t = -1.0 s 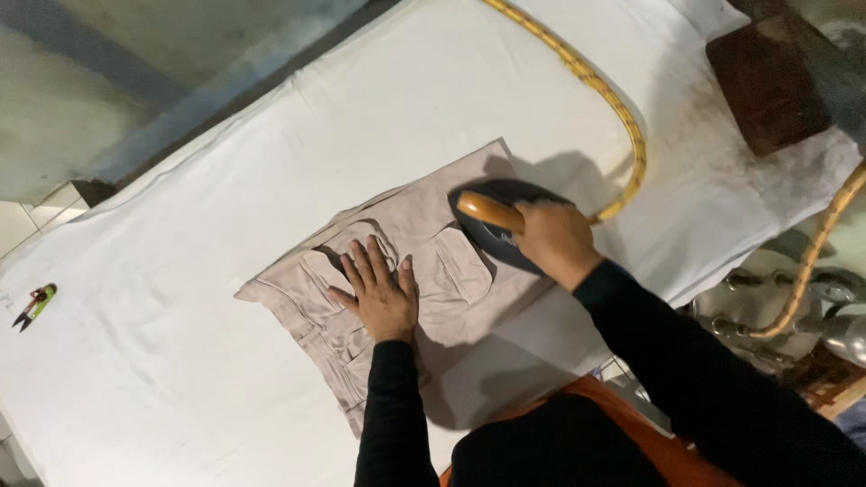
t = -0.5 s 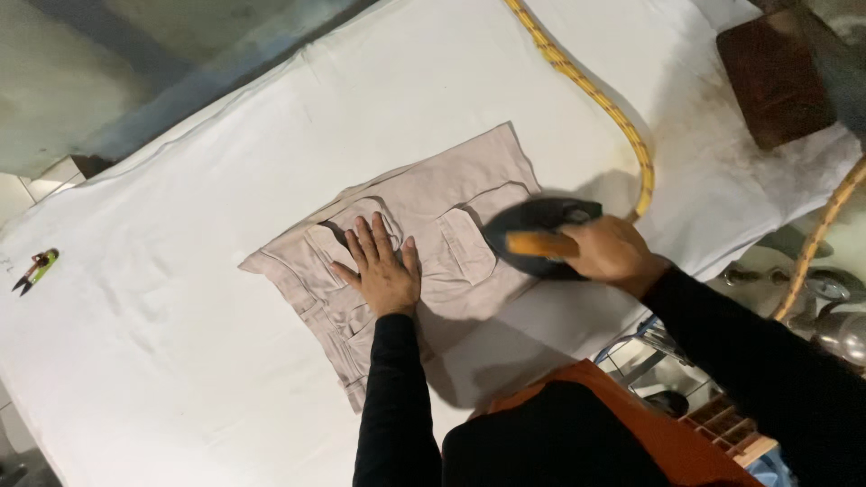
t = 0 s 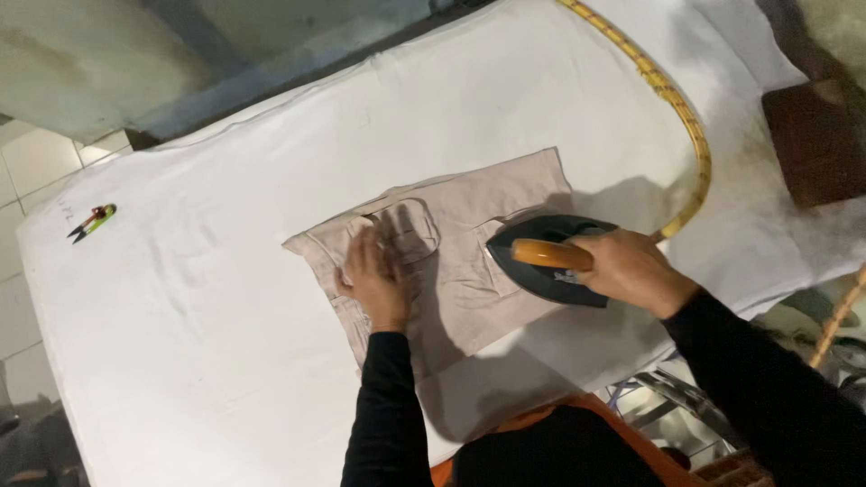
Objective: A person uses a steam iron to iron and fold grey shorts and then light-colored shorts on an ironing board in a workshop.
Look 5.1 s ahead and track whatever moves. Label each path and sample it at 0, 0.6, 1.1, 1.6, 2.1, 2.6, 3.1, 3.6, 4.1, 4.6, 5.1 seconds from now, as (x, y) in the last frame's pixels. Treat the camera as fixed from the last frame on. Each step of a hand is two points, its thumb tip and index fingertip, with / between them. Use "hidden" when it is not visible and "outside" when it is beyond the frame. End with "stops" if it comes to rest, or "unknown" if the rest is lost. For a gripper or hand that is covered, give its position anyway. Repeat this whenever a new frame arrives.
steam iron with orange handle: (549, 258) (519, 155) (420, 227) (410, 211) (327, 250) (306, 269) (303, 328) (381, 384) (495, 262) (483, 342) (651, 291)
light beige cargo shorts: (440, 268) (460, 274) (455, 278) (456, 272) (456, 271) (452, 279) (446, 266) stops
left hand: (392, 256)/(372, 228) (307, 242)/(296, 255) (297, 239)/(294, 254) (291, 238)/(291, 252) (280, 259)/(280, 262) (369, 402)/(365, 417) (351, 408)/(344, 419) (295, 454)/(291, 446) (385, 354)/(366, 328) (376, 372)/(347, 353) (377, 371)/(345, 348)
right hand: (576, 265)/(571, 253) (534, 150)/(546, 155) (434, 229)/(434, 219) (426, 204)/(440, 205) (343, 242)/(355, 246) (318, 266)/(319, 254) (314, 315)/(324, 314) (402, 399)/(397, 385) (515, 267)/(518, 257) (519, 369)/(508, 352) (681, 311)/(678, 297)

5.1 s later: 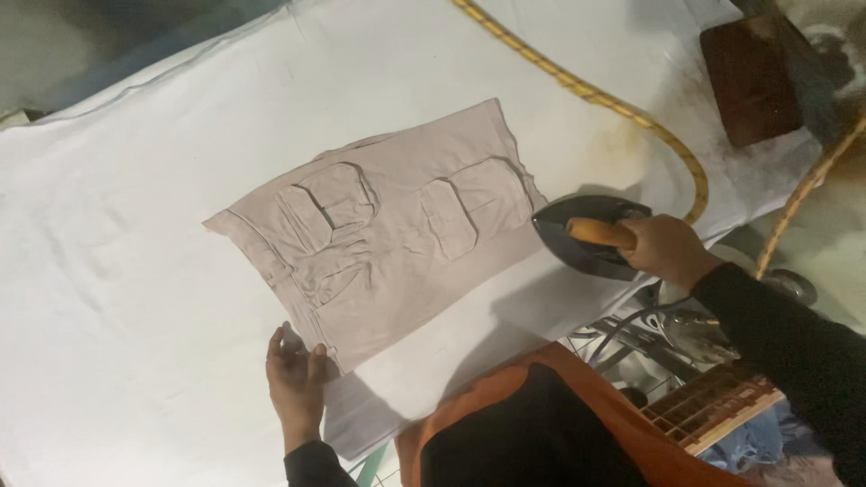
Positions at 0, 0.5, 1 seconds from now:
steam iron with orange handle: (593, 235) (511, 196) (558, 120)
left hand: (319, 349)/(282, 329) (447, 248)/(415, 209) (419, 223)/(392, 196)
right hand: (621, 252)/(618, 239) (537, 195)/(543, 197) (570, 119)/(576, 111)

